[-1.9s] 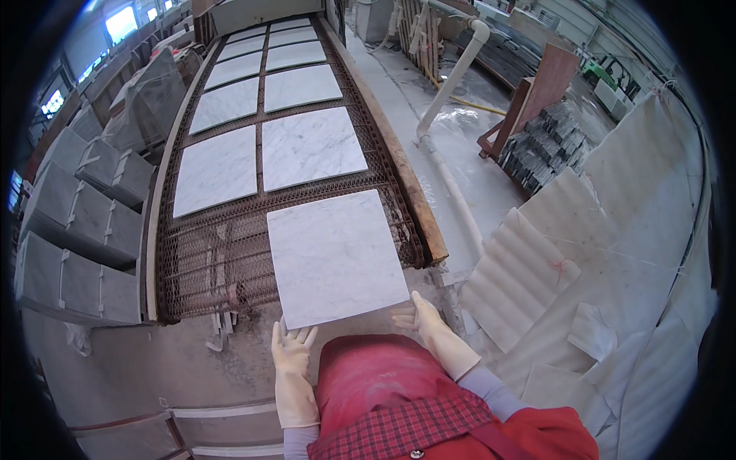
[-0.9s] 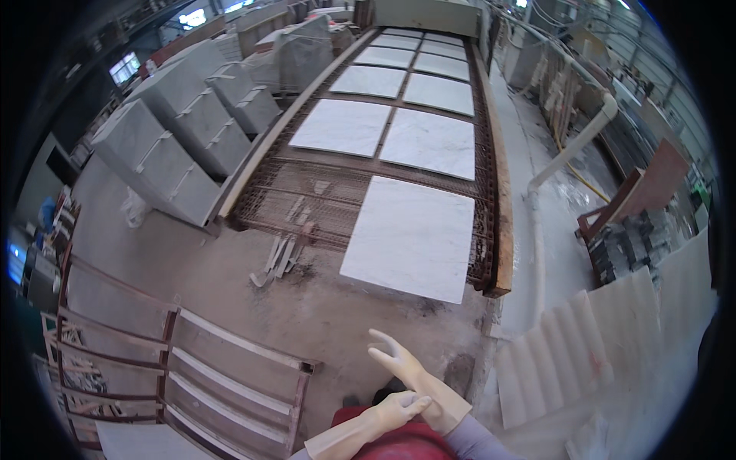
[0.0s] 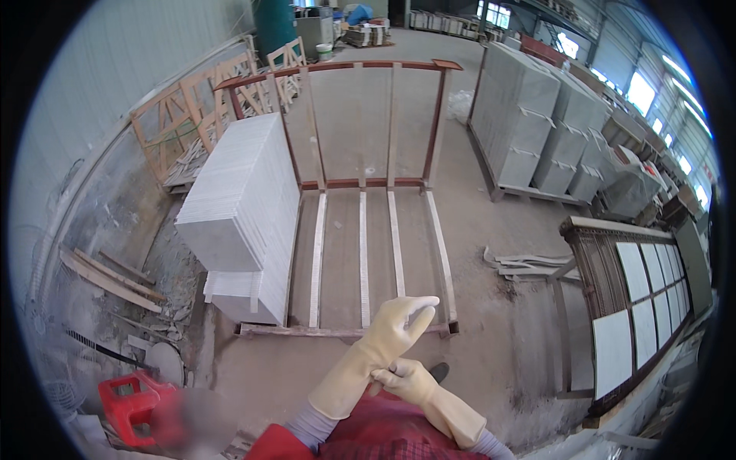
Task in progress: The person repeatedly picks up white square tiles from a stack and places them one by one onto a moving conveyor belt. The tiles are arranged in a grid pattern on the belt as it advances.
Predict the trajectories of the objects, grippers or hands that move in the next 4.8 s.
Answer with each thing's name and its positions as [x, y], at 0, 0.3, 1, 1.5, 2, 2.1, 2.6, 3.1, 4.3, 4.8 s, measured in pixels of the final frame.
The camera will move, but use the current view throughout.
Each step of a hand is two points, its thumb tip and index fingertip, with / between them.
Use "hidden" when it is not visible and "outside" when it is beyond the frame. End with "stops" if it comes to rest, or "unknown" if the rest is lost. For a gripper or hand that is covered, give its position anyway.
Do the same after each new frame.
white square marble tile: [219, 245] [219, 245] [219, 245] [229, 259] [226, 261] [212, 258] [212, 275] [207, 277] [453, 380] [518, 350]
white square marble tile: hidden hidden hidden [221, 241] [218, 240] [203, 233] [201, 252] [197, 261] [481, 371] [546, 331]
left hand: [432, 315]/[433, 301] [397, 300]/[392, 266] [223, 251]/[216, 246] [189, 229]/[184, 237] [187, 232]/[182, 238] [185, 235]/[180, 240] [181, 245]/[177, 249] [174, 260]/[173, 260] [434, 343]/[440, 344] [495, 306]/[504, 318]
right hand: [373, 372]/[378, 384] [352, 360]/[360, 372] [314, 285]/[313, 294] [263, 282]/[268, 283] [215, 240]/[214, 224] [212, 241]/[210, 224] [219, 257]/[223, 254] [222, 271]/[221, 269] [499, 425]/[506, 411] [572, 359]/[572, 355]

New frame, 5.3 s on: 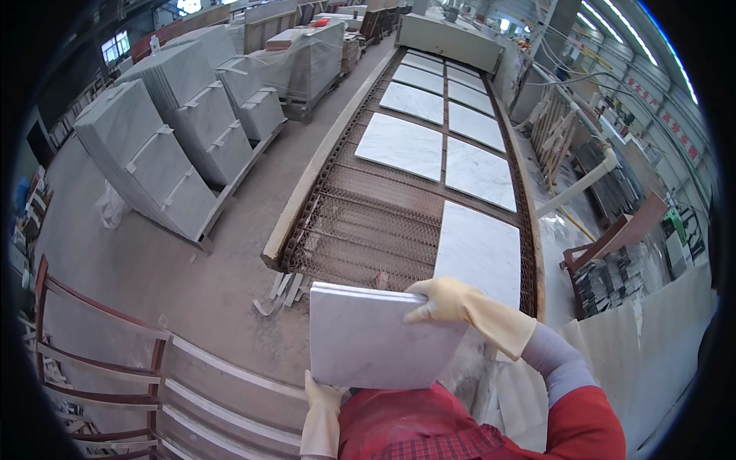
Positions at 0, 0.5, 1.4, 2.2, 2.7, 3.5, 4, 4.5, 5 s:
white square marble tile: [379, 338] [366, 292] [373, 286] [376, 282] [387, 243] [385, 218] [386, 219] [385, 213] [385, 213]
white square marble tile: [374, 290] [356, 241] [371, 301] [370, 298] [374, 317] [376, 305] [366, 304] [360, 303] [342, 319]
left hand: [306, 368]/[324, 364] [298, 345]/[314, 343] [298, 335]/[314, 346] [294, 322]/[309, 328] [306, 262]/[319, 266] [313, 241]/[324, 245] [357, 343]/[361, 360] [355, 331]/[354, 329] [324, 362]/[330, 358]
right hand: [409, 321]/[411, 297] [378, 249]/[385, 242] [438, 304]/[442, 312] [424, 320]/[420, 338] [434, 287]/[421, 285] [430, 253]/[420, 261] [433, 255]/[424, 264] [436, 244]/[424, 251] [429, 245]/[421, 255]

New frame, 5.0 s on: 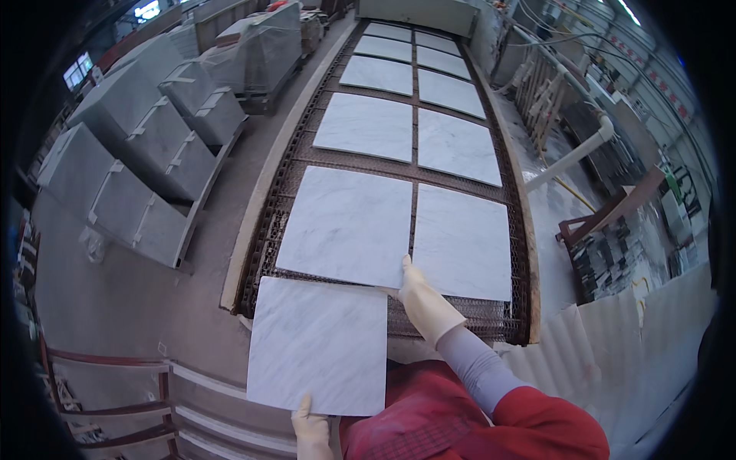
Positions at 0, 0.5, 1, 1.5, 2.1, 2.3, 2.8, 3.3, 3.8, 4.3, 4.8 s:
white square marble tile: [348, 224] [345, 219] [343, 216] [352, 213] [347, 211] [350, 209] [350, 208] [351, 203] [347, 208] [342, 204] [345, 199]
left hand: [304, 396]/[312, 386] [300, 396]/[316, 404] [299, 389]/[308, 387] [304, 385]/[312, 381] [296, 389]/[315, 390] [297, 392]/[314, 398] [297, 390]/[316, 396] [295, 389]/[306, 396] [299, 395]/[310, 392] [293, 389]/[309, 389] [315, 394]/[305, 388]
right hand: [404, 253]/[397, 261] [413, 251]/[405, 256] [393, 243]/[394, 247] [427, 243]/[428, 234] [390, 213]/[402, 208] [396, 200]/[404, 204] [398, 189]/[405, 198] [391, 176]/[403, 173] [398, 159]/[409, 164] [387, 164]/[399, 160] [360, 182]/[368, 158]

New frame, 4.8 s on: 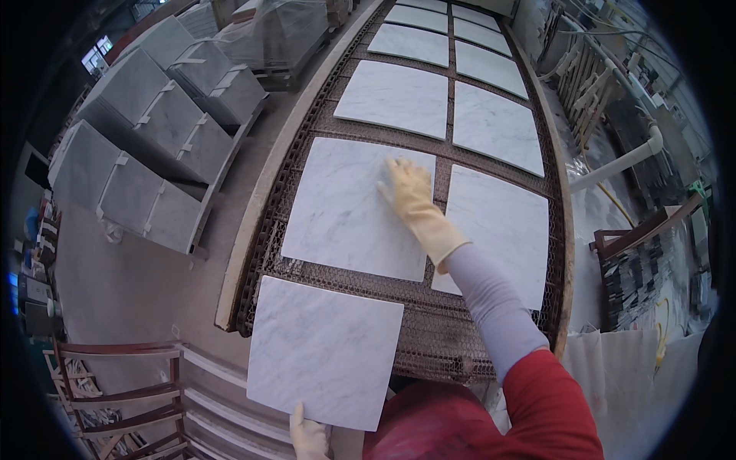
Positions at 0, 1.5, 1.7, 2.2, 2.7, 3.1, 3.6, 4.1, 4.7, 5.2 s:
white square marble tile: [323, 352] [315, 343] [316, 340] [311, 347] [311, 351] [289, 364] [287, 377] [315, 368] [320, 371] [323, 433]
left hand: [312, 411]/[303, 402] [308, 399]/[310, 390] [309, 397]/[311, 389] [315, 397]/[313, 389] [312, 399]/[312, 390] [311, 395]/[311, 388] [314, 393]/[317, 387] [326, 416]/[331, 400] outside outside
right hand: [381, 186]/[391, 158] [307, 229]/[307, 208] [294, 210]/[298, 198] [302, 209]/[297, 195] [343, 307]/[327, 290] [346, 310]/[338, 284] [358, 303]/[352, 279] [396, 296]/[395, 273] [386, 317]/[380, 298] [349, 395]/[329, 382]

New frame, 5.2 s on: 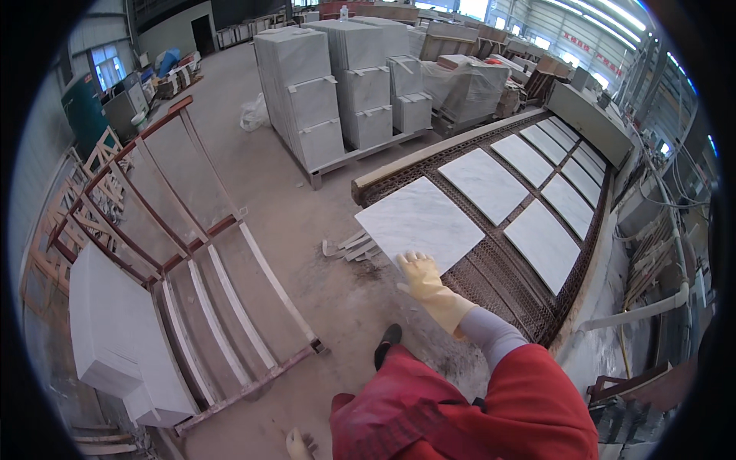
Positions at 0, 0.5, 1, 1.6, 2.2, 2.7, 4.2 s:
white square marble tile: [420, 225] [422, 225] [429, 225] [458, 205] stops
pair of white marble tiles: hidden hidden [111, 382] [111, 382] [111, 382] [108, 381] [94, 379]
left hand: [294, 432]/[298, 431] [305, 449]/[310, 451] [319, 452]/[324, 452] [268, 438]/[274, 440] [124, 424]/[128, 421] [87, 377]/[90, 382] [84, 389]/[88, 389]
right hand: [403, 281]/[402, 257] [406, 262]/[402, 244] [416, 248]/[419, 236] [395, 255]/[400, 253] [229, 362]/[236, 355] [178, 390]/[183, 386] [117, 380]/[114, 367]

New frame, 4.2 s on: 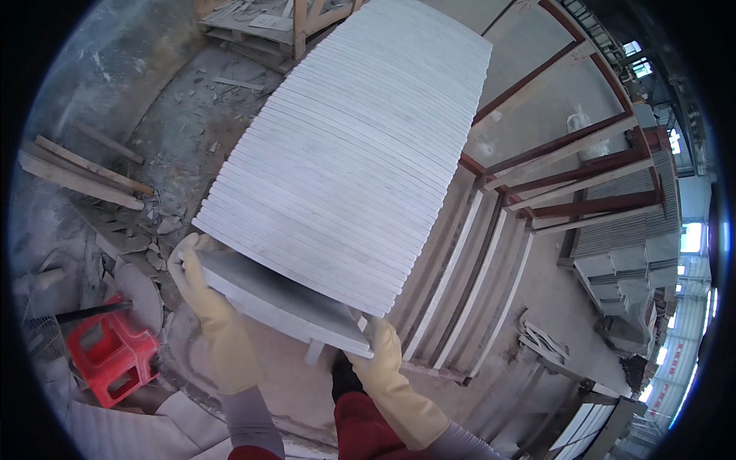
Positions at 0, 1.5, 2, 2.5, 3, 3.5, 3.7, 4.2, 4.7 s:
pair of white marble tiles: [279, 301] [331, 371] [443, 439] outside outside outside outside outside outside
left hand: [186, 248]/[192, 237] [192, 358]/[209, 369] [384, 392]/[384, 399] [499, 425]/[489, 426] [542, 448]/[534, 455] [559, 444]/[555, 449] [562, 447]/[558, 452] [561, 448]/[556, 449] [565, 447]/[560, 445]
right hand: [346, 337]/[363, 311] [355, 357]/[354, 340] [451, 436]/[455, 424] outside outside outside outside outside outside

